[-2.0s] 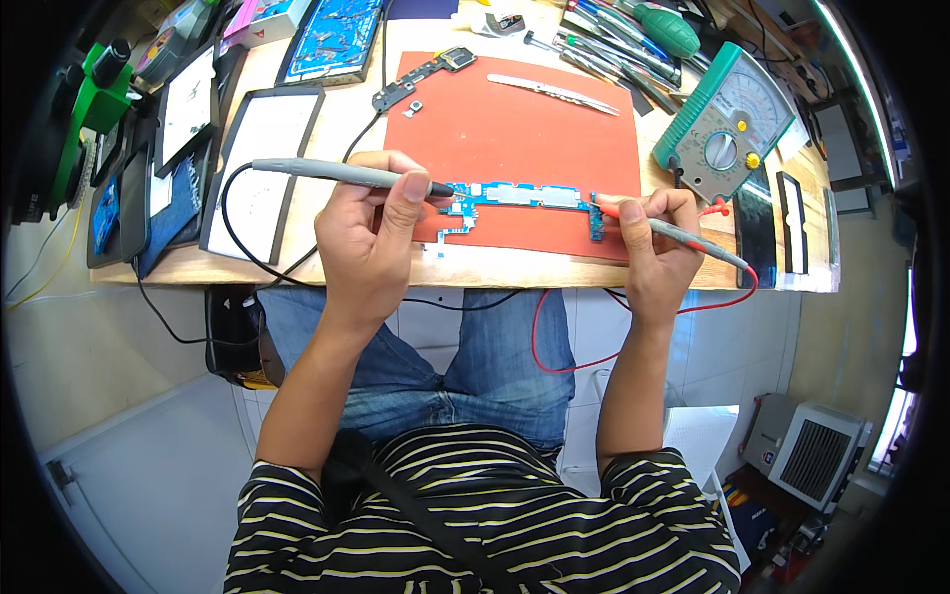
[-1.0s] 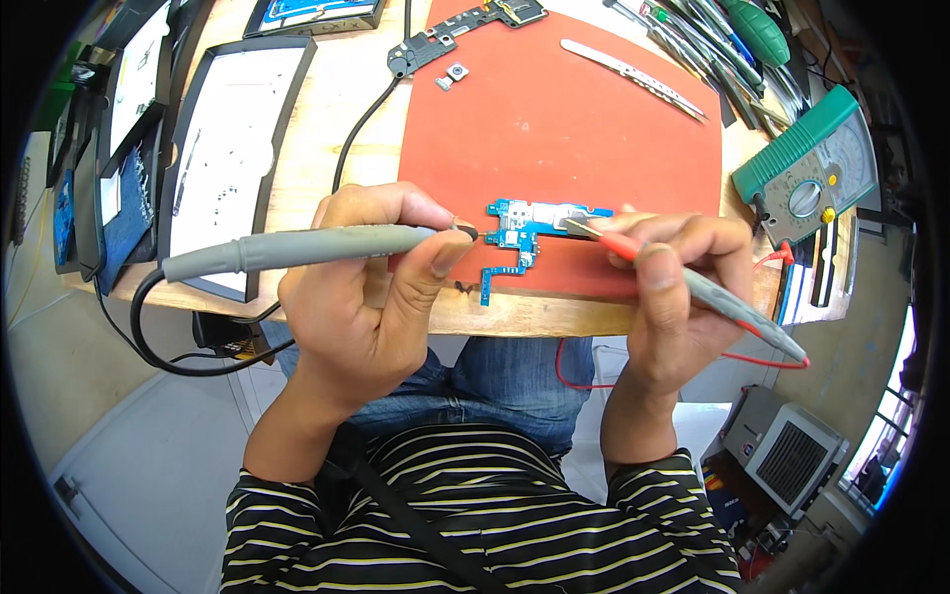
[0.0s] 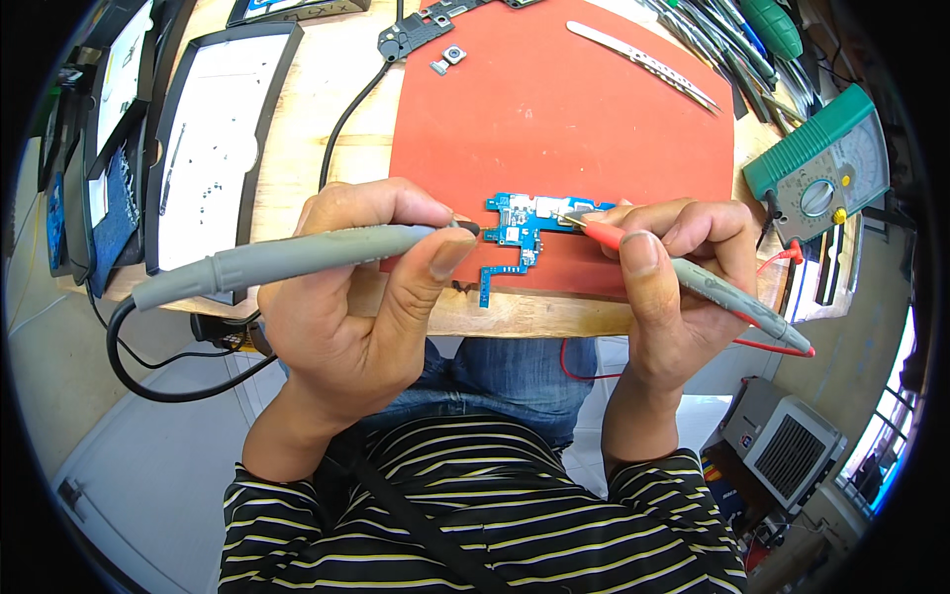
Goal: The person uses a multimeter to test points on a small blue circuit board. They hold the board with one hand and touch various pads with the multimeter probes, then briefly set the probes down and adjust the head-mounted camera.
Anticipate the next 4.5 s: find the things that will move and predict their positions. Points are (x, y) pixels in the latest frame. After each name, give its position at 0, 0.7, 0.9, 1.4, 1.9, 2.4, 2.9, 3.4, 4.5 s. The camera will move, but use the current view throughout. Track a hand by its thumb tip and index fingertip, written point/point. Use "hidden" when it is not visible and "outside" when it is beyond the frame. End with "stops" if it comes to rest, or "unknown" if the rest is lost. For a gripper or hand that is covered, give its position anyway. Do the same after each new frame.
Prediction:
grey multimeter probe with black tip and lead: (309, 254) (290, 224) (290, 226) (292, 224) (294, 223) (290, 219) stops
grey multimeter probe with red tip and lead: (695, 279) (692, 278) (692, 279) (691, 277) (679, 281) (690, 279) (685, 283) (684, 281) (661, 316)
left hand: (459, 245)/(436, 212) (446, 212)/(428, 187) (445, 212)/(426, 187) (449, 210)/(426, 188) (444, 204)/(426, 185) (436, 207)/(424, 183) (444, 202)/(426, 183) (436, 203)/(424, 182) (439, 208)/(421, 179)
right hand: (629, 233)/(677, 240) (626, 232)/(672, 239) (624, 234)/(669, 241) (621, 231)/(669, 238) (596, 239)/(649, 235) (643, 242)/(664, 233) (613, 237)/(658, 244) (612, 233)/(659, 241) (605, 253)/(647, 266)

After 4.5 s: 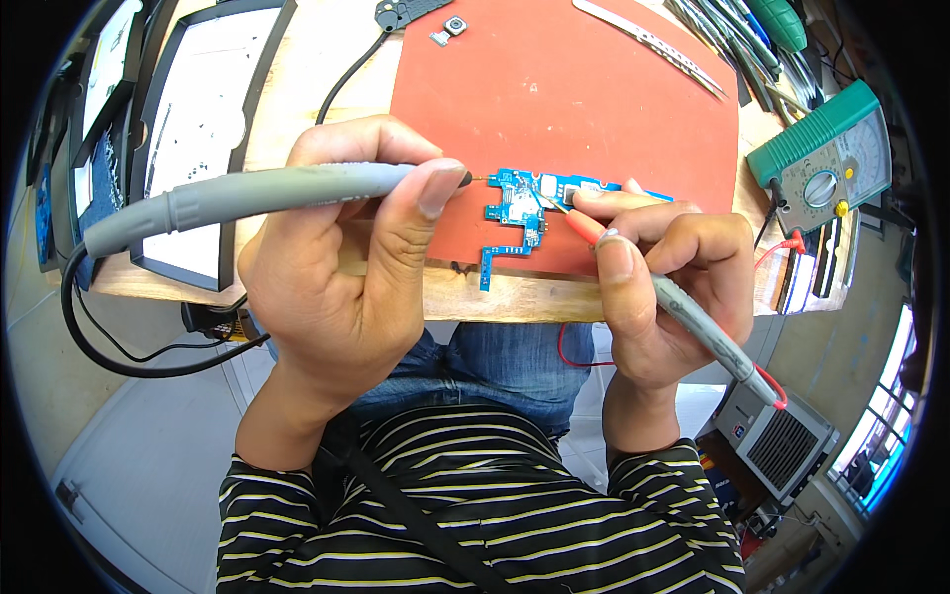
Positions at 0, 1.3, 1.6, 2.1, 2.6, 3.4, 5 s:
left hand: (440, 181)/(420, 151) (440, 181)/(426, 150) (440, 177)/(426, 152) (436, 175)/(420, 155) (401, 175)/(397, 162) (443, 172)/(424, 153) (447, 174)/(428, 148)
right hand: (614, 234)/(658, 248) (605, 226)/(653, 246) (604, 226)/(652, 244) (593, 222)/(645, 240) (582, 228)/(623, 242) (606, 226)/(653, 245) unknown

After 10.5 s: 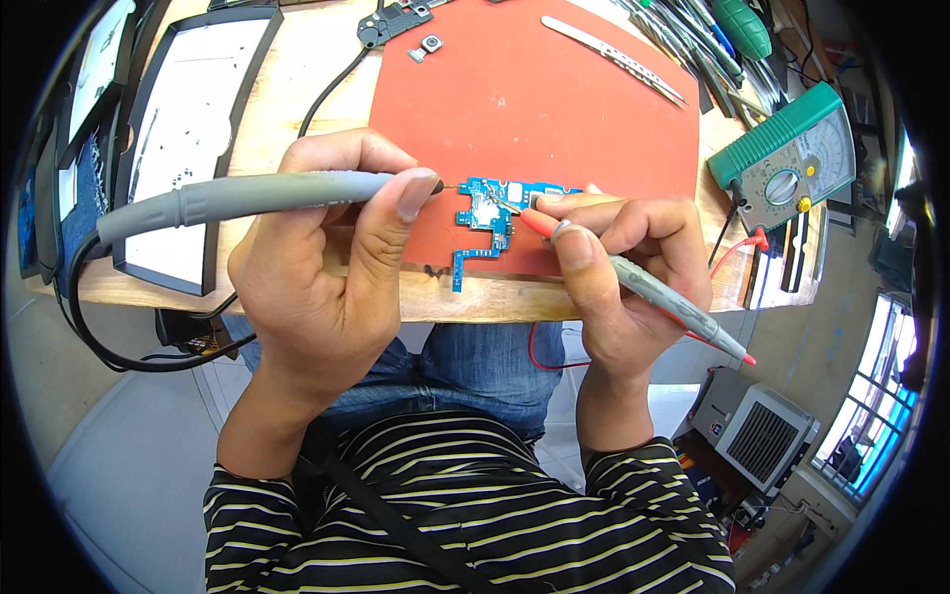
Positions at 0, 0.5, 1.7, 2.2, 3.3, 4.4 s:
grey multimeter probe with black tip and lead: (269, 193) (271, 193) (294, 176) (284, 175) (788, 46) (670, 60)
grey multimeter probe with red tip and lead: (637, 279) (638, 280) (595, 287) (645, 257) (817, 46) (629, 9)
small blue circuit board: (531, 196) (532, 197) (536, 196) (572, 199) stops
left hand: (423, 183)/(400, 160) (420, 184)/(403, 163) (401, 173)/(393, 164) (387, 184)/(386, 173) (189, 326)/(168, 304) (73, 341)/(72, 342)
right hand: (558, 223)/(604, 233) (564, 221)/(606, 235) (519, 249)/(561, 254) (621, 251)/(616, 264) (783, 60)/(788, 75) (540, 372)/(558, 368)

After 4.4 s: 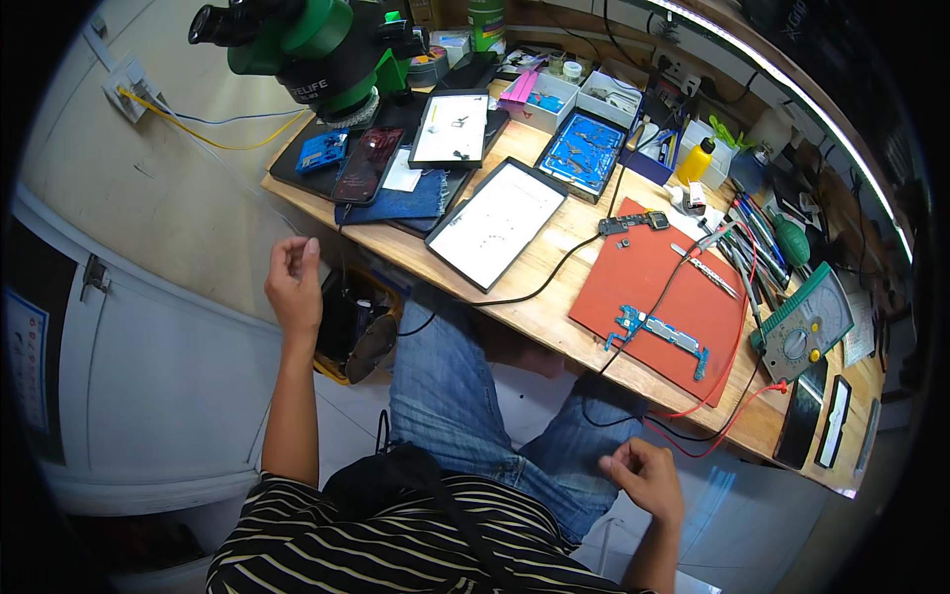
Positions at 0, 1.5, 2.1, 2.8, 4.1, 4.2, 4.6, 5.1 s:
grey multimeter probe with black tip and lead: (739, 264) (739, 264) (739, 264) (739, 264) (764, 291) (759, 297) (777, 432) (730, 491)
grey multimeter probe with red tip and lead: (712, 238) (712, 238) (712, 238) (712, 238) (729, 223) (730, 229) (744, 252) (693, 463)
left hand: (316, 245)/(308, 245) (484, 409)/(481, 332) (510, 405)/(507, 328) (696, 260)/(679, 247) (717, 219)/(709, 234) (717, 222)/(711, 239) (734, 240)/(722, 261) (673, 471)/(685, 453)
right hand: (611, 464)/(624, 469) (641, 428)/(630, 423) (636, 482)/(627, 496) (573, 460)/(583, 465) (769, 306)/(782, 326) (765, 316)/(778, 341) (755, 452)/(758, 452) (713, 489)/(719, 464)

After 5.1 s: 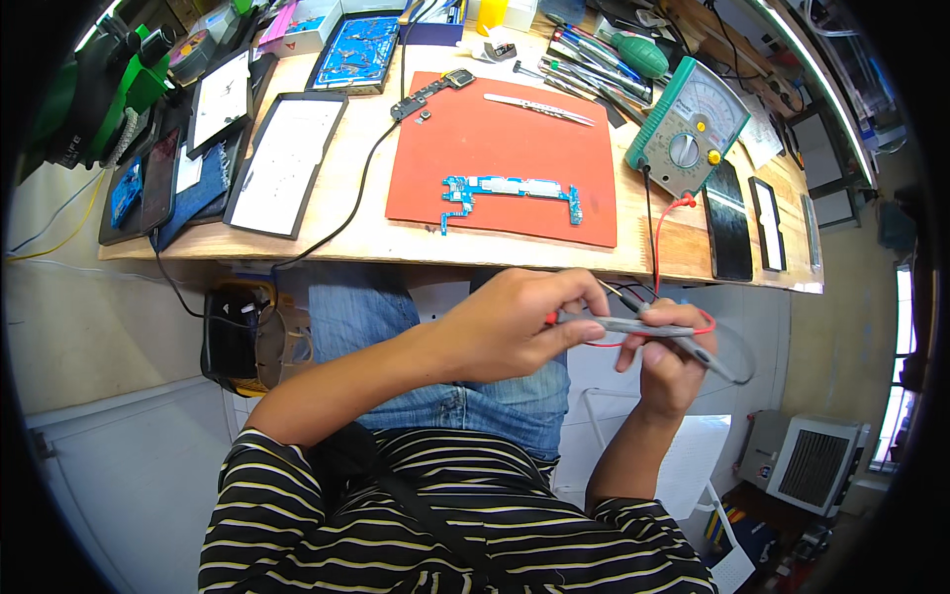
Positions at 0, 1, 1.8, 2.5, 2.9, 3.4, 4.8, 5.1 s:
grey multimeter probe with black tip and lead: (680, 340) (683, 242) (674, 227) stops
grey multimeter probe with red tip and lead: (616, 324) (642, 218) (639, 228) (639, 226) stops
left hand: (596, 343)/(600, 316) (460, 241)/(463, 146) (461, 243)/(461, 146) (510, 451)/(529, 434) outside outside outside outside
right hand: (658, 345)/(651, 313) (678, 214)/(665, 209) (687, 218)/(670, 212) (674, 218)/(664, 215) (680, 216)/(669, 211) (680, 213)/(666, 207) (672, 211)/(660, 205) (671, 211)/(659, 208)

